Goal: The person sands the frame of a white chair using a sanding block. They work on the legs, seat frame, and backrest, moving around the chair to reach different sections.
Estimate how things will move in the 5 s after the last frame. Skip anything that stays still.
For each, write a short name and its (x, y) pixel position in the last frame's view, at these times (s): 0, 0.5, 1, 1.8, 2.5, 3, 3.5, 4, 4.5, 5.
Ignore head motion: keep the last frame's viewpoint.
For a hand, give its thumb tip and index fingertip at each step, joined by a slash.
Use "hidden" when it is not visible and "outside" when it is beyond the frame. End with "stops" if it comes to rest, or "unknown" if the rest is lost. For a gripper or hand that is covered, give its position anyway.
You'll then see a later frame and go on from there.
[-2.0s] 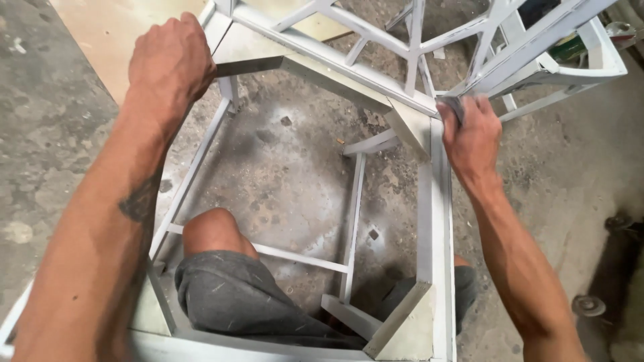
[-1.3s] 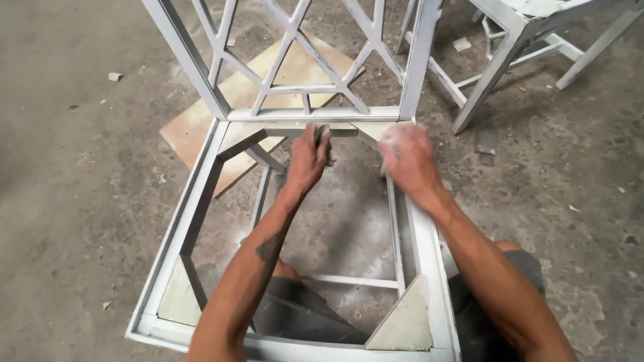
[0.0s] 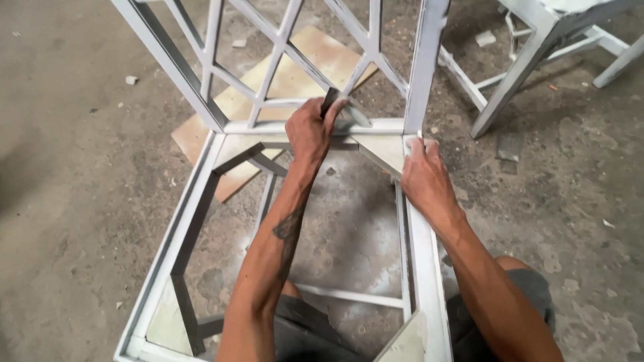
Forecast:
gray folded sandpaper: (340, 105) (356, 117) (350, 112) (351, 116) (318, 89) (314, 93) (276, 65) (306, 98) (286, 82) (285, 84)
left hand: (353, 104)/(334, 120) (359, 123)/(351, 122) (351, 116)/(348, 117) (352, 116)/(343, 119) (332, 85)/(318, 112) (326, 86)/(316, 116) (295, 55)/(303, 87) (319, 90)/(318, 116) (296, 78)/(294, 80) (293, 83)/(297, 93)

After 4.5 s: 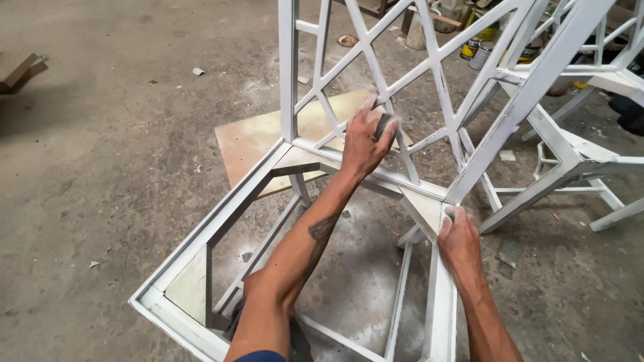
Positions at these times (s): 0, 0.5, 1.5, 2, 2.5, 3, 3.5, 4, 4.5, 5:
gray folded sandpaper: (382, 124) (378, 125) (380, 111) (355, 116) (346, 109) (366, 75) (367, 81) (369, 60) (368, 117) (344, 179)
left hand: (395, 124)/(387, 124) (388, 126)/(382, 135) (380, 128)/(376, 101) (363, 133)/(365, 114) (348, 112)/(355, 112) (380, 57)/(367, 69) (383, 60)/(373, 76) (384, 50)/(369, 71) (373, 105)/(374, 133) (339, 160)/(353, 181)
right hand: (447, 222)/(447, 213) (445, 222)/(445, 213) (444, 222)/(445, 213) (443, 221)/(444, 214) (446, 220)/(446, 212) (447, 218)/(446, 210) (447, 215)/(449, 206) (448, 217)/(449, 208) (446, 209)/(452, 198) (327, 194)/(344, 178)

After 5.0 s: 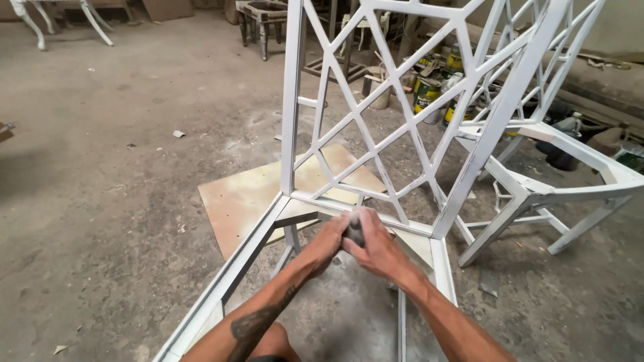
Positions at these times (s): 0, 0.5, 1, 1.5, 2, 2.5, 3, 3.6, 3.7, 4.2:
gray folded sandpaper: (354, 227) (368, 132) (370, 118) (361, 116) (362, 104) (373, 99) (377, 98) (365, 111) (370, 105) (382, 107)
left hand: (349, 210)/(360, 228) (270, 194)/(262, 196) (278, 201)/(272, 213) stops
right hand: (341, 241)/(353, 226) (363, 135)/(364, 128) (368, 119)/(366, 120) (364, 119)/(363, 119) (363, 113)/(358, 104) (380, 113)/(360, 103) (381, 113)/(366, 99) (370, 122)/(355, 113) (370, 122)/(357, 111) (371, 104)/(378, 101)

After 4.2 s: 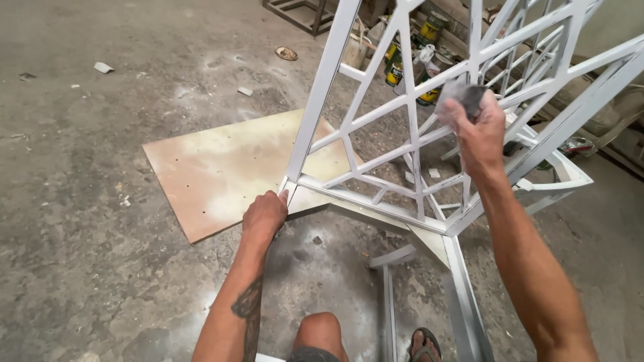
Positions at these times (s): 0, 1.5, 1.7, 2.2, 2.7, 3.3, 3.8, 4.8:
gray folded sandpaper: (462, 102) (435, 88) (438, 91) (426, 103) (425, 104) (427, 133) (438, 89) (400, 120)
right hand: (450, 95)/(456, 91) (407, 82)/(428, 95) (409, 86)/(426, 103) (405, 94)/(423, 110) (394, 109)/(416, 121) (421, 129)/(424, 130) (412, 83)/(433, 101) (377, 113)/(397, 127)

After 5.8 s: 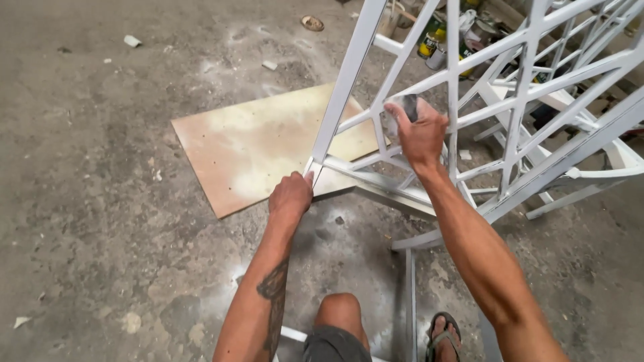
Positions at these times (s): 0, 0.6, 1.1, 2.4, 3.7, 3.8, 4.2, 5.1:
gray folded sandpaper: (402, 110) (413, 108) (396, 119) (396, 179) (424, 259) (419, 262) (421, 263) (502, 254)
left hand: (310, 176)/(298, 187) (312, 178)/(298, 189) (309, 178)/(297, 188) (310, 177)/(298, 188) (316, 217)/(294, 227) (316, 222)/(294, 234) (315, 220)/(292, 234) (311, 167)/(302, 177)
right hand: (390, 104)/(409, 120) (390, 105)/(406, 120) (380, 111)/(398, 126) (379, 181)/(399, 191) (434, 269)/(423, 260) (432, 278)/(422, 271) (430, 273)/(419, 269) (505, 259)/(510, 273)

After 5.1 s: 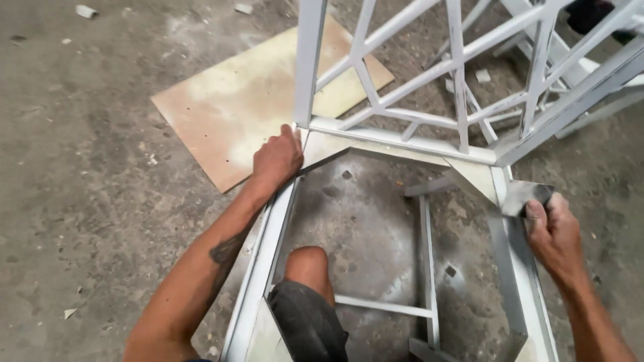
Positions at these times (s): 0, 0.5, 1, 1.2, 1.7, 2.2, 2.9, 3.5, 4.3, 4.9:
gray folded sandpaper: (527, 198) (514, 208) (509, 212) (512, 213) (510, 218) (422, 168) (379, 120) (371, 118) (367, 117) (374, 119)
right hand: (531, 203)/(536, 218) (521, 213)/(523, 194) (517, 218)/(519, 196) (521, 220)/(523, 196) (515, 229)/(510, 213) (432, 178)/(428, 169) (374, 136)/(368, 114) (371, 130)/(364, 112) (370, 133)/(358, 111) (371, 140)/(376, 128)

